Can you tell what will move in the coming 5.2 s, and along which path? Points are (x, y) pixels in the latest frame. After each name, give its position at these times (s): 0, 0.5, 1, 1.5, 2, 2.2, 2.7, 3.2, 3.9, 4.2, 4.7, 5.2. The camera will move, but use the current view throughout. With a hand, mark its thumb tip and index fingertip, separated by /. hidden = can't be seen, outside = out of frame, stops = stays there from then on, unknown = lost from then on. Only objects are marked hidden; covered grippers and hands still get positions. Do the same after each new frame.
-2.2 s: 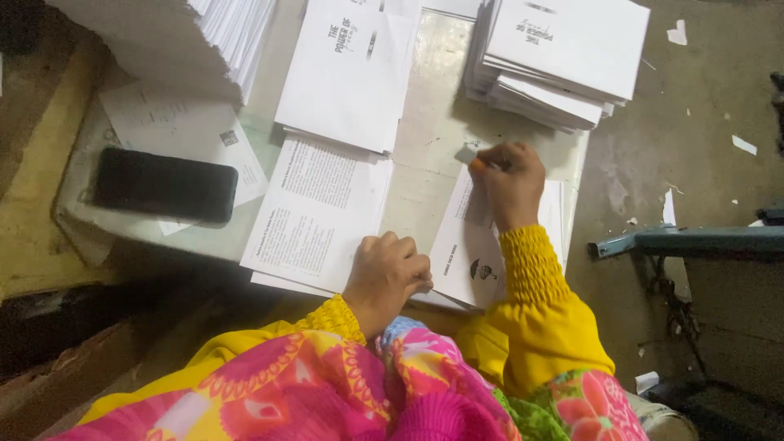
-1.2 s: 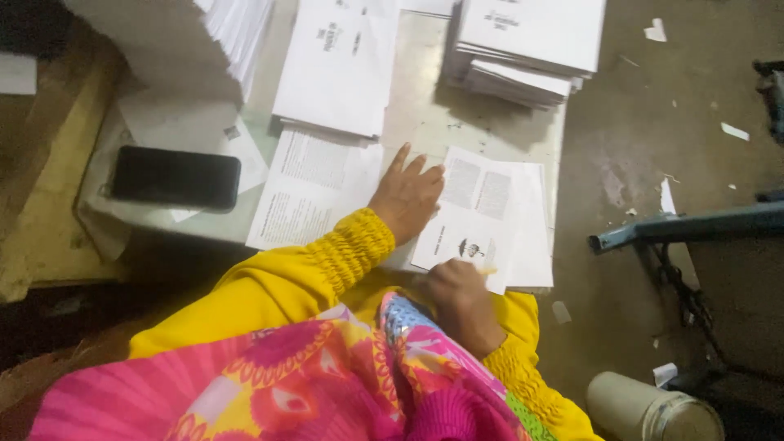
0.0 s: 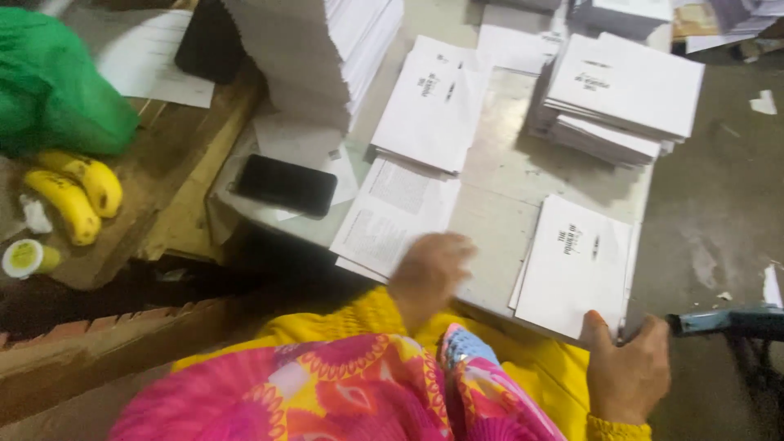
flat brass folding strip: hidden (458, 278) (456, 268) (453, 254) (479, 265) (481, 258) (517, 275) (515, 277) (509, 278) (506, 284) (510, 279) (504, 283)
bunch of folded text sheets: (394, 218) (404, 223) (414, 224) (419, 228) (427, 252) (438, 246) (456, 247) (463, 252) (461, 257) (440, 256) (460, 262) (450, 255)
left hand: (469, 273)/(476, 251) (365, 250)/(351, 224) (381, 266)/(370, 224) (363, 260)/(365, 234) (385, 285)/(377, 259) (385, 291)/(386, 268) (392, 280)/(402, 263) (409, 290)/(417, 267) (416, 291)/(419, 271) (402, 269)/(413, 250) (413, 275)/(439, 261) (431, 284)/(409, 251)
right hand: (592, 318)/(638, 329) (446, 302)/(461, 269) (439, 279)/(455, 262) (435, 273)/(459, 238) (455, 270)/(475, 265) (457, 273)/(472, 257) (486, 279)/(495, 270) (484, 284)/(494, 266) (480, 282)/(486, 264) (476, 288)/(487, 270) (484, 286)/(491, 269) (479, 292)/(478, 278)

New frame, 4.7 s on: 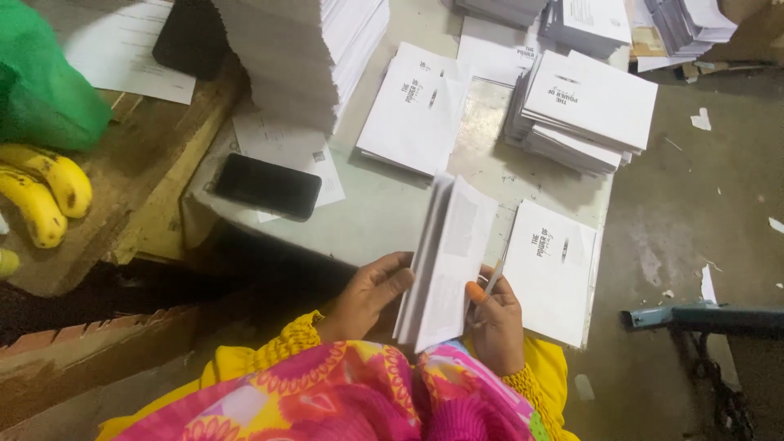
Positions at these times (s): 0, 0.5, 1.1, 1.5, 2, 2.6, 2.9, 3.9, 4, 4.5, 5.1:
flat brass folding strip: (494, 278) (489, 282) (499, 282) (526, 283) (598, 331) (755, 367) (652, 329) (427, 275) (420, 265) (407, 276) (449, 225)
folded booklet titled 'The Power of': (549, 272) (549, 272) (549, 272) (549, 272) (548, 273) (688, 299) (589, 269) (561, 264) stops
bunch of folded text sheets: (448, 262) (442, 256) (458, 254) (482, 262) (463, 248) (526, 260) (531, 249) (507, 242) stops
single folded text sheet: hidden hidden (400, 211) (397, 229) (397, 229) (397, 229) (397, 229) (379, 236) (338, 221) (403, 219) (384, 219)
left hand: (411, 274)/(431, 260) (425, 283)/(404, 251) (365, 251)/(386, 236) (440, 270)/(416, 235) (437, 252)/(426, 229) (496, 263)/(497, 243) (525, 262)/(514, 234) (333, 259)/(325, 259) (302, 246)/(295, 266) (361, 247)/(347, 240) (366, 250)/(336, 243)
right hand: (470, 285)/(476, 269) (466, 290)/(464, 277) (467, 285)/(481, 274) (485, 283)/(499, 264) (560, 316)/(609, 323) (692, 352)/(716, 371) (614, 318)/(639, 320) (411, 285)/(416, 269) (399, 275)/(412, 259) (395, 275)/(378, 259) (405, 226)/(383, 207)

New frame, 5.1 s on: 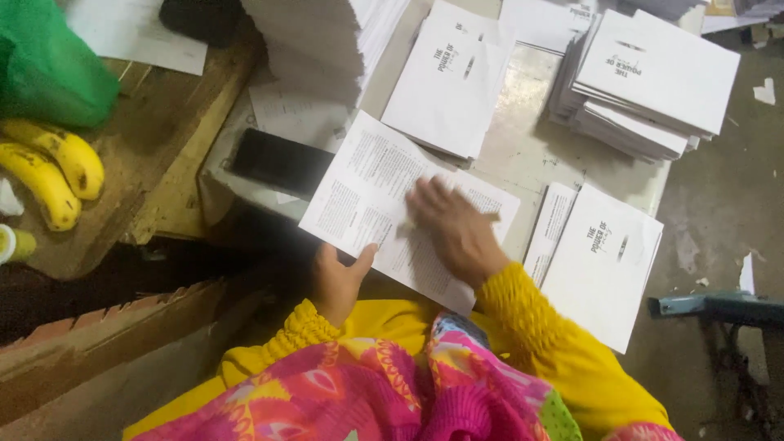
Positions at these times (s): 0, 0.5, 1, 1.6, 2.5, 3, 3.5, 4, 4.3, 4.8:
flat brass folding strip: (478, 218) (474, 225) (524, 219) (516, 216) (512, 217) (508, 218) (508, 219) (506, 218) (504, 218) (509, 231)
single folded text sheet: (408, 214) (448, 240) (451, 223) (442, 212) (440, 213) (438, 214) (437, 214) (437, 213) (434, 215) (442, 220)
left hand: (387, 242)/(355, 231) (398, 286)/(391, 255) (438, 273)/(450, 254) (429, 265)/(436, 239) (425, 266)/(429, 236) (424, 265)/(430, 237) (423, 265)/(429, 237) (424, 265)/(429, 236) (423, 261)/(428, 232) (422, 253)/(428, 226)
right hand: (429, 218)/(406, 194) (465, 233)/(447, 224) (460, 234)/(492, 224) (465, 231)/(498, 223) (458, 235)/(491, 230) (458, 232)/(489, 236) (459, 234)/(488, 238) (458, 233)/(486, 237) (453, 236)/(481, 242) (463, 251)/(500, 221)

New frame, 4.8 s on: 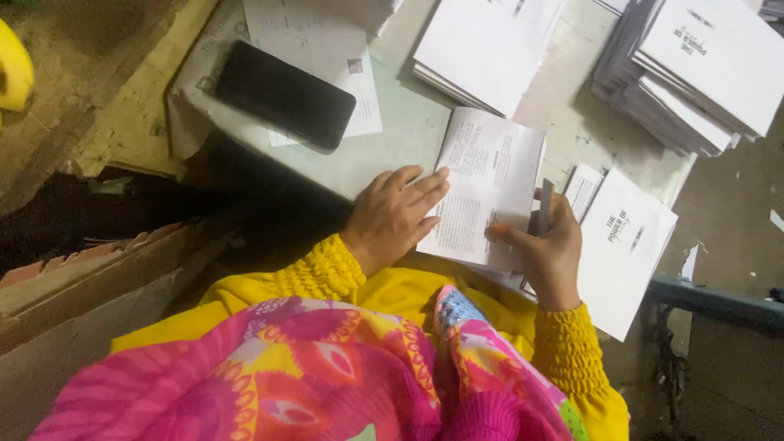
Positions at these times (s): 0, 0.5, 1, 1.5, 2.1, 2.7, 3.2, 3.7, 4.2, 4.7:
flat brass folding strip: (544, 208) (530, 229) (523, 239) (523, 240) (546, 238) (436, 210) (437, 183) (431, 221) (435, 217) (439, 211)
single folded text sheet: (483, 189) (490, 192) (496, 193) (497, 192) (485, 193) (483, 181) (488, 187) (476, 192) (488, 192) (494, 163)
left hand: (437, 219)/(448, 190) (450, 226)/(451, 187) (459, 243)/(463, 191) (461, 247)/(463, 192) (457, 248)/(460, 191) (447, 245)/(441, 220) (452, 240)/(442, 220) (437, 138)/(440, 114) (467, 127)/(463, 121) (485, 99)/(475, 87)
right hand: (488, 224)/(532, 195) (483, 249)/(515, 225) (479, 253)/(493, 236) (483, 250)/(492, 236) (480, 254)/(559, 200) (432, 207)/(432, 170) (448, 174)/(442, 150) (438, 213)/(427, 187) (443, 206)/(428, 186) (436, 207)/(435, 183)

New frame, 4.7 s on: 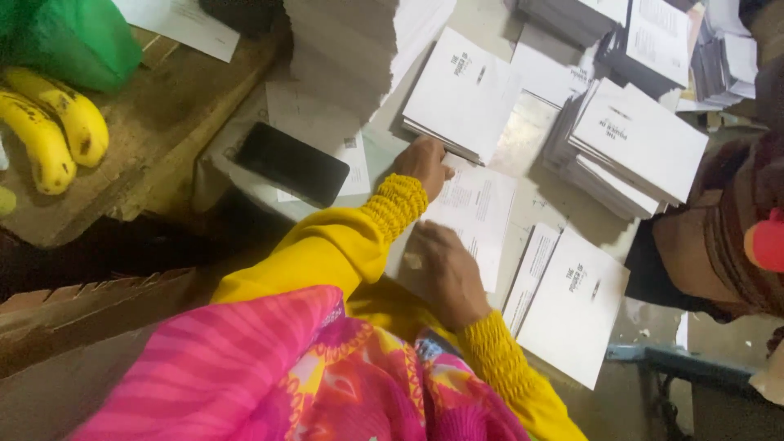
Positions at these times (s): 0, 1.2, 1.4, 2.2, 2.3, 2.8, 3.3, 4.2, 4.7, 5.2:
flat brass folding strip: (415, 261) (445, 208) (437, 215) (445, 255) (446, 260) (438, 210) (454, 175) (448, 197) (436, 253) hidden
single folded text sheet: (461, 222) (462, 219) (463, 219) (463, 231) (466, 232) (464, 238) (462, 242) (466, 243) stops
left hand: (451, 173)/(444, 163) (447, 182)/(439, 170) (448, 181)/(441, 168) (444, 192)/(441, 175) (451, 196)/(442, 172) (426, 307)/(427, 291) (414, 305)/(421, 294) (412, 302)/(420, 288) (412, 248)/(430, 243) (422, 242)/(435, 241)
right hand: (413, 258)/(411, 238) (449, 208)/(442, 201) (443, 216)/(434, 211) (422, 329)/(420, 281) (437, 299)/(455, 262) (446, 212)/(444, 210) (460, 179)/(459, 177) (453, 197)/(452, 201) (436, 260)/(441, 264) (418, 343)/(422, 323)

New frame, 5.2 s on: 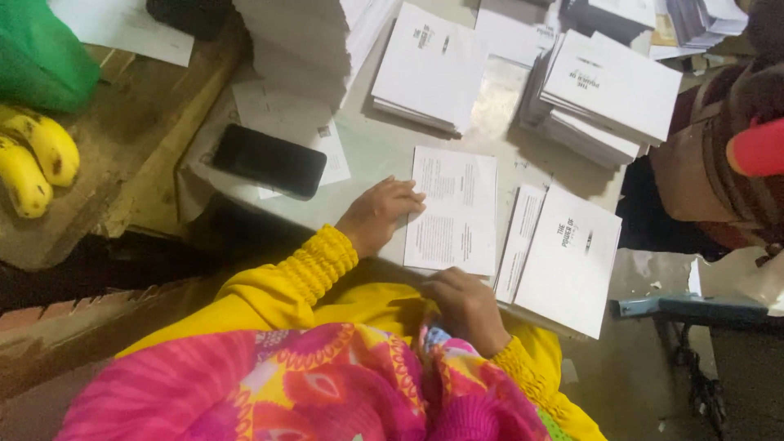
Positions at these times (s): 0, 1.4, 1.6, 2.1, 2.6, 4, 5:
folded booklet titled 'The Power of': (567, 258) (574, 262) (585, 274) (599, 294) (585, 341) (542, 250) (490, 68)
single folded text sheet: (451, 211) (491, 226) (501, 236) (545, 268) (528, 291) hidden hidden
left hand: (407, 214)/(420, 211) (469, 249)/(456, 221) (479, 261)/(472, 233) (542, 293)/(532, 267) (503, 307)/(519, 297) (501, 249)/(493, 224) (404, 179)/(379, 143)
right hand: (415, 312)/(418, 293) (588, 274)/(600, 282) (591, 290)/(608, 291) (600, 309)/(614, 310) (598, 363)/(585, 353) (527, 254)/(571, 224) (497, 132)/(504, 119)

